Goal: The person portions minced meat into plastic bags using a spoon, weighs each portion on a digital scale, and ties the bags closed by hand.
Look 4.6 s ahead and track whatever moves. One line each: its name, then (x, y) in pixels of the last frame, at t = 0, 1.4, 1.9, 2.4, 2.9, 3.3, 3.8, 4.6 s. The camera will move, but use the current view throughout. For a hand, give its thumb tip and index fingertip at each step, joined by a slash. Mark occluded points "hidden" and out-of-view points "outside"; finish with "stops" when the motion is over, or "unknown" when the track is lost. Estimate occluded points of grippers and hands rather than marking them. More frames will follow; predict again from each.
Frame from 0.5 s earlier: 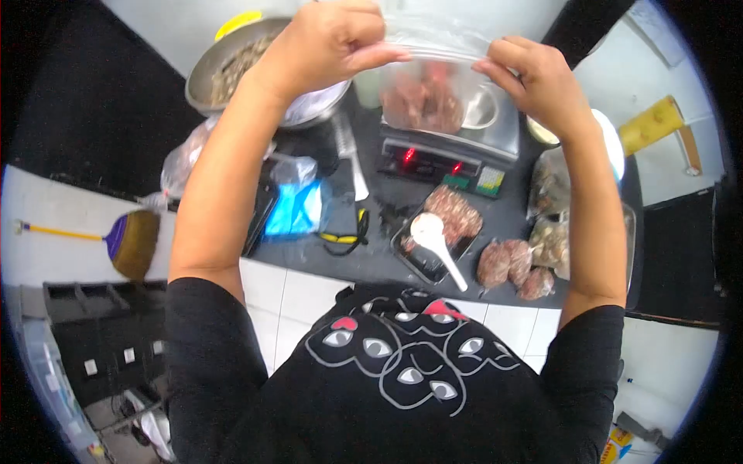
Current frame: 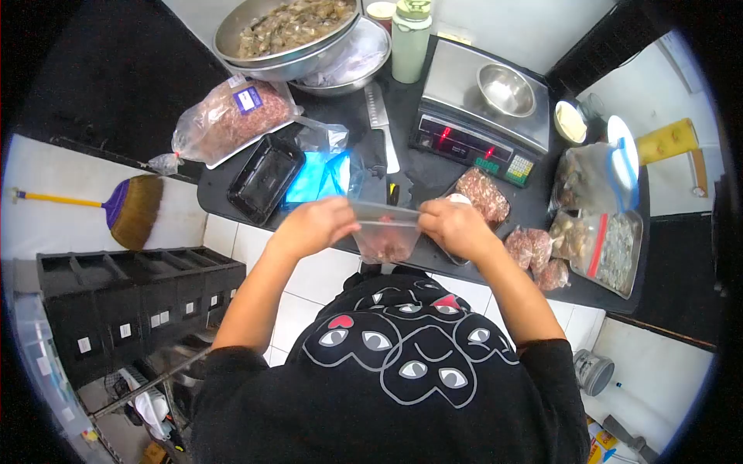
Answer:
small clear plastic bag of minced meat: (387, 238) (436, 226) (525, 82) (515, 86) stops
left hand: (359, 237)/(345, 227) (471, 208)/(473, 154) (473, 103)/(449, 63) (399, 157)/(388, 134) (372, 144)/(361, 125) (370, 148)/(365, 134) (385, 164)/(384, 157) (430, 104)/(430, 100)
right hand: (424, 232)/(431, 226) (430, 176)/(430, 169) (529, 39)/(533, 40) (529, 69)/(537, 49) (575, 71)/(591, 51) (574, 84)/(579, 66) (447, 230)/(443, 226) (446, 229)/(441, 223)

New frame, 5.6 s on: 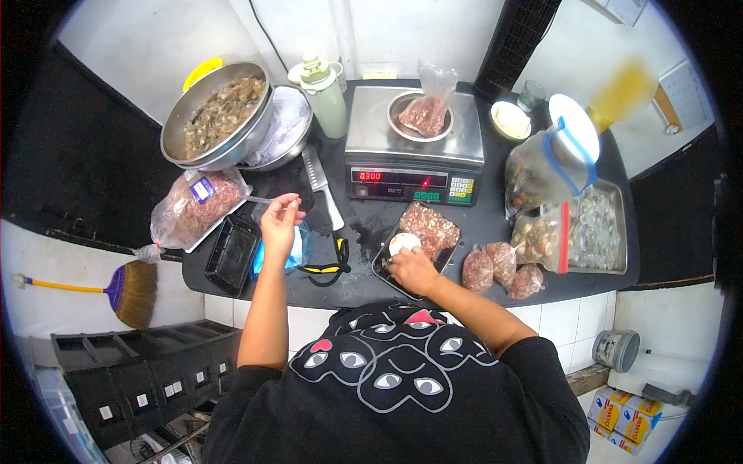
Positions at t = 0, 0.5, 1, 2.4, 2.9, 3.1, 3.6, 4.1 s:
small clear plastic bag of minced meat: (426, 113) (426, 113) (421, 112) (335, 295) (345, 304) (340, 289) stops
left hand: (294, 202)/(296, 196) (287, 211)/(289, 205) (272, 228)/(272, 223) (331, 268)/(325, 255) (349, 295)/(337, 276) (340, 282)/(341, 273) (348, 281)/(341, 277) (335, 277)/(332, 273)
right hand: (396, 276)/(393, 271) (440, 107)/(443, 51) (418, 72)/(423, 68) (297, 276)/(303, 271) (299, 274)/(304, 281) (310, 240)/(313, 247) (301, 225)/(306, 236) (318, 242)/(328, 245)

